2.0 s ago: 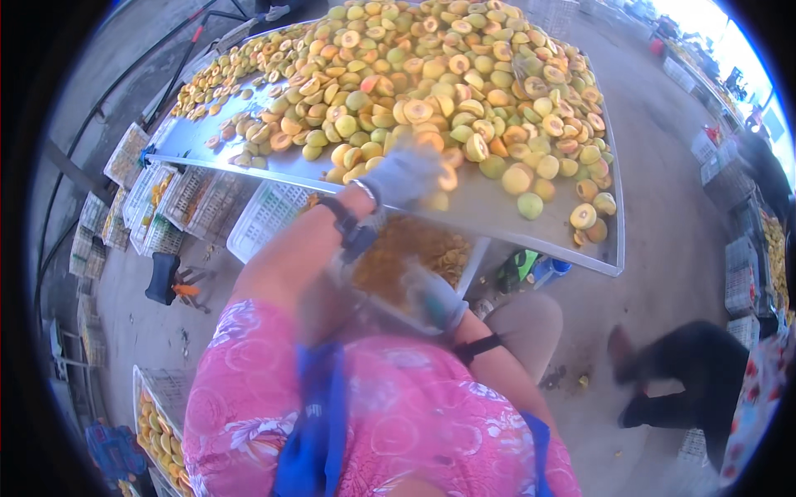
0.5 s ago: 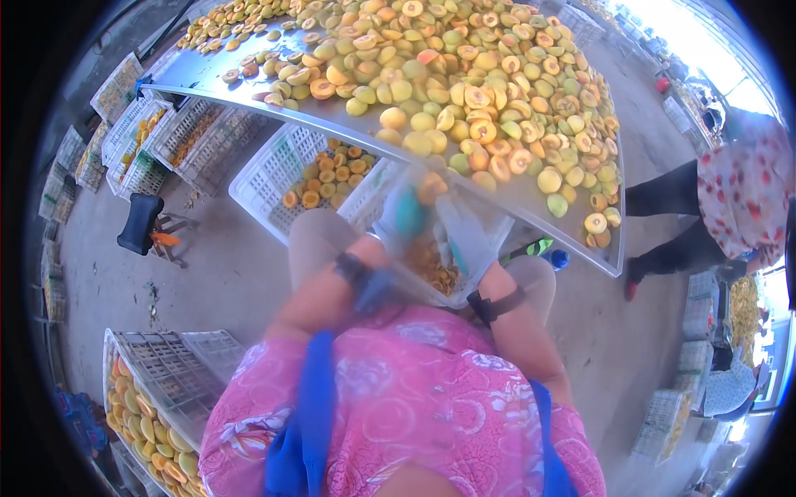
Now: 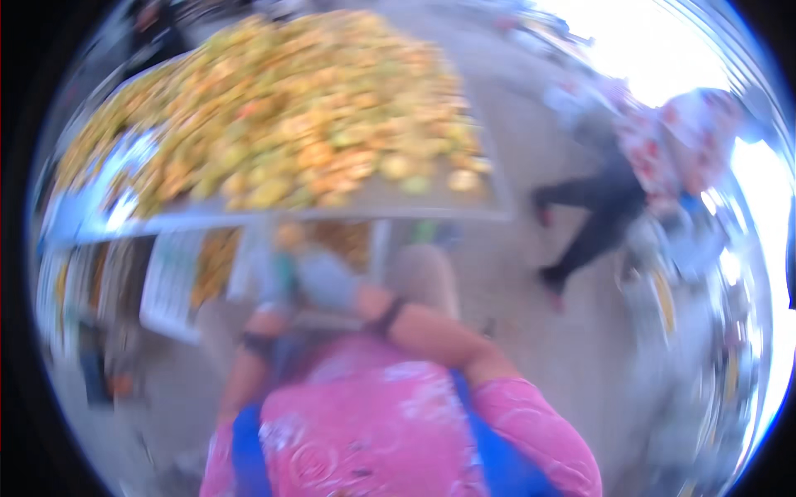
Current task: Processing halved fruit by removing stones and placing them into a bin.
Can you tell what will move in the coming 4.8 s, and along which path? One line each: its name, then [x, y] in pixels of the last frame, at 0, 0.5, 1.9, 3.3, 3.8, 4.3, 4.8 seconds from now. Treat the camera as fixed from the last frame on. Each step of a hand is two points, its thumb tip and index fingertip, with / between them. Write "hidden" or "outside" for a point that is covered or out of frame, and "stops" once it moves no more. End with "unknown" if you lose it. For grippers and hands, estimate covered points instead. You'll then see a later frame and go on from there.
small metal pitting knife: hidden hidden hidden [301, 281] [280, 282] [312, 264] hidden
yellow-orange peach half: [231, 206] [231, 206] [231, 206] hidden hidden [234, 197] [306, 244]
left hand: [278, 239]/[282, 224] [280, 205]/[295, 232] [263, 228]/[290, 233] [235, 200]/[226, 176] [235, 196]/[227, 180] [222, 192]/[225, 185] [297, 250]/[294, 238]
right hand: [290, 259]/[286, 268] [296, 257]/[291, 274] [305, 262]/[308, 281] [300, 288]/[304, 307] [277, 287]/[280, 306] [307, 265]/[309, 294] [315, 251]/[310, 279]

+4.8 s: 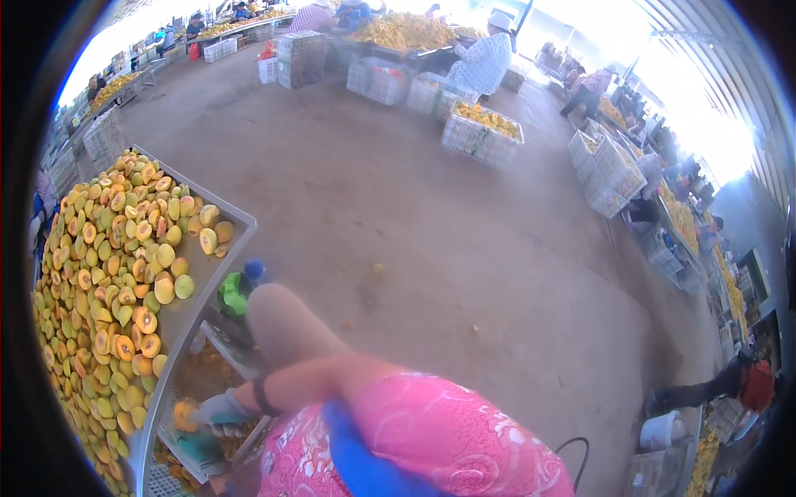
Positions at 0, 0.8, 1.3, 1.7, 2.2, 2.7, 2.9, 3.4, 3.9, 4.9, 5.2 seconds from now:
small metal pitting knife: hidden hidden hidden hidden hidden hidden hidden [201, 416] [179, 409] hidden hidden
yellow-orange peach half: [185, 415] [176, 409] [173, 413] [173, 414] [179, 422] [191, 429] [188, 435] hidden hidden hidden hidden
yellow peach half: [140, 424] [140, 424] [140, 424] [140, 424] [140, 424] [140, 424] [140, 424] [138, 423] [133, 425] [167, 434] [167, 435]
left hand: [192, 422]/[182, 416] [177, 404]/[168, 396] [164, 418]/[164, 401] [155, 422]/[160, 403] [151, 420]/[171, 406] [160, 425]/[185, 414] [166, 437]/[176, 423] [145, 418]/[132, 429] [134, 423]/[132, 415] [165, 437]/[158, 419] [164, 435]/[156, 419]
right hand: [188, 417]/[211, 434] [183, 413]/[196, 421] [184, 415]/[193, 417] [185, 420]/[200, 427] [191, 427]/[207, 438] [201, 436]/[214, 444] [197, 436]/[209, 451] [198, 415]/[211, 427] [182, 407]/[195, 419] [174, 432]/[183, 436] [173, 430]/[182, 435]

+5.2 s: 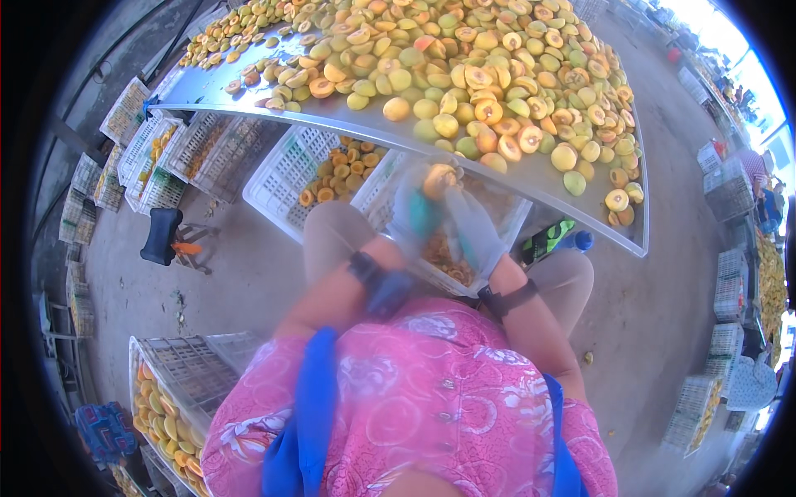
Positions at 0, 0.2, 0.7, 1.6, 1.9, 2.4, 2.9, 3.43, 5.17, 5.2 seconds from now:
small metal pitting knife: hidden hidden hidden hidden hidden [432, 225] [449, 199] [440, 218] hidden hidden
yellow peach half: [439, 180] [437, 182] [443, 183] [447, 189] [446, 197] [436, 215] hidden hidden hidden hidden
orange-blushed peach half: [397, 109] [397, 109] [397, 109] [397, 109] [397, 109] [397, 109] [397, 109] hidden [432, 185] [435, 187]
left hand: [433, 173]/[450, 163] [430, 170]/[449, 165] [425, 153]/[451, 164] [433, 159]/[453, 173] [443, 161]/[459, 194] [445, 191]/[446, 219] [354, 133]/[369, 140] [414, 122]/[401, 101] [421, 162]/[438, 168] [421, 162]/[439, 168]
right hand: [452, 192]/[441, 198] [447, 196]/[437, 203] [445, 202]/[432, 214] [441, 212]/[425, 219] [444, 215]/[431, 221] [430, 227]/[431, 249] [455, 203]/[451, 220] [449, 213]/[438, 228] [439, 207]/[431, 206] [440, 208]/[433, 208]

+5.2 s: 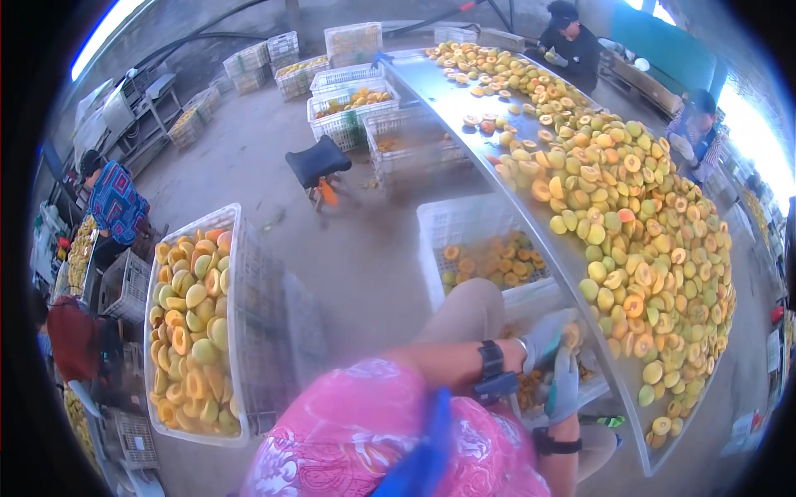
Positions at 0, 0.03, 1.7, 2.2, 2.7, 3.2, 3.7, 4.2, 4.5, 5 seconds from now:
yellow-green peach half: [590, 290] [590, 290] hidden hidden [590, 317] [576, 326] [575, 326] [581, 334] [575, 341] [587, 340]
left hand: [577, 313]/[583, 326] [578, 313]/[584, 327] [549, 259]/[546, 254] [594, 303]/[590, 280] [588, 328]/[588, 327] [576, 333]/[582, 324] [572, 337]/[583, 321] [576, 331]/[584, 324] [570, 334]/[580, 330] [587, 312]/[588, 330]
right hand: [564, 352]/[555, 346] [563, 354]/[554, 348] [574, 363]/[566, 368] [574, 363]/[562, 363] [583, 350]/[566, 353] [579, 349]/[567, 353] [583, 361]/[568, 359] [585, 349]/[570, 345] [567, 357]/[556, 350] [573, 352]/[557, 358]

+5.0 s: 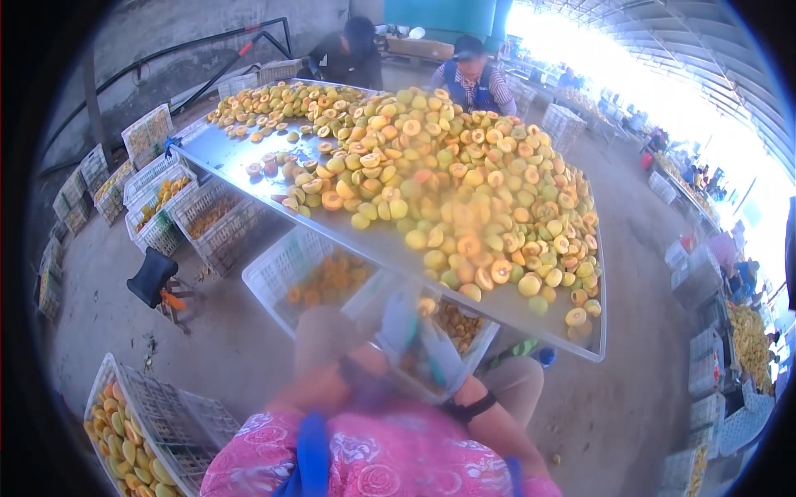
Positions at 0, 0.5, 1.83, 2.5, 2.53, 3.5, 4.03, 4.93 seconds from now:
small metal pitting knife: hidden hidden [410, 332] [428, 315] [429, 311] hidden hidden [418, 339]
yellow peach half: [415, 239] [415, 239] hidden [393, 249] [396, 253] [431, 308] [431, 314] [423, 326]
left hand: [413, 283]/[428, 296] [417, 280]/[435, 303] [373, 234]/[373, 213] [384, 251]/[387, 242] [380, 257]/[386, 251] [425, 296]/[438, 299] [421, 283]/[439, 299] [431, 301]/[434, 329]
right hand: [427, 322]/[417, 335] [424, 334]/[416, 337] [404, 331]/[397, 349] [422, 318]/[411, 333] [422, 315]/[409, 328] [434, 324]/[427, 335] [433, 326]/[420, 342] [420, 342]/[414, 356]

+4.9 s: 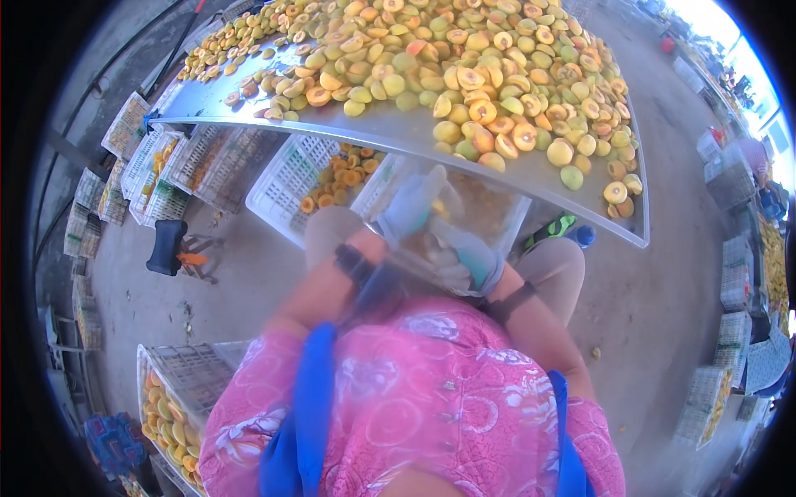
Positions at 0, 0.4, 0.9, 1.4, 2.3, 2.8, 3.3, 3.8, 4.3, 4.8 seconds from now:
small metal pitting knife: [435, 221] [447, 199] [455, 215] [464, 188] hidden hidden [449, 201] [456, 198] [461, 190] [452, 192]
yellow peach half: [439, 205] [376, 167] hidden hidden hidden hidden hidden hidden hidden hidden
yellow-orange peach half: [446, 132] [446, 132] [454, 123] [440, 134] [446, 185] [449, 199] hidden hidden hidden hidden
yellow peach half: [443, 148] [443, 148] [443, 148] [443, 148] [443, 148] [443, 148] [443, 148] [440, 144] [436, 140] [448, 178]
left hand: [443, 173]/[453, 207] [356, 136]/[377, 140] [457, 142]/[451, 120] [441, 142]/[446, 128] [426, 155]/[457, 164] [449, 164]/[461, 197] [373, 126]/[364, 118] [447, 157]/[447, 138] [425, 134]/[437, 127] [452, 185]/[458, 173]
right hand: [438, 225]/[433, 242] [453, 210]/[455, 231] [456, 210]/[452, 232] [470, 194]/[456, 206] [446, 200]/[437, 208] [448, 216]/[447, 242] [461, 209]/[448, 224] [466, 204]/[453, 225] [466, 200]/[457, 210] [454, 196]/[447, 207]

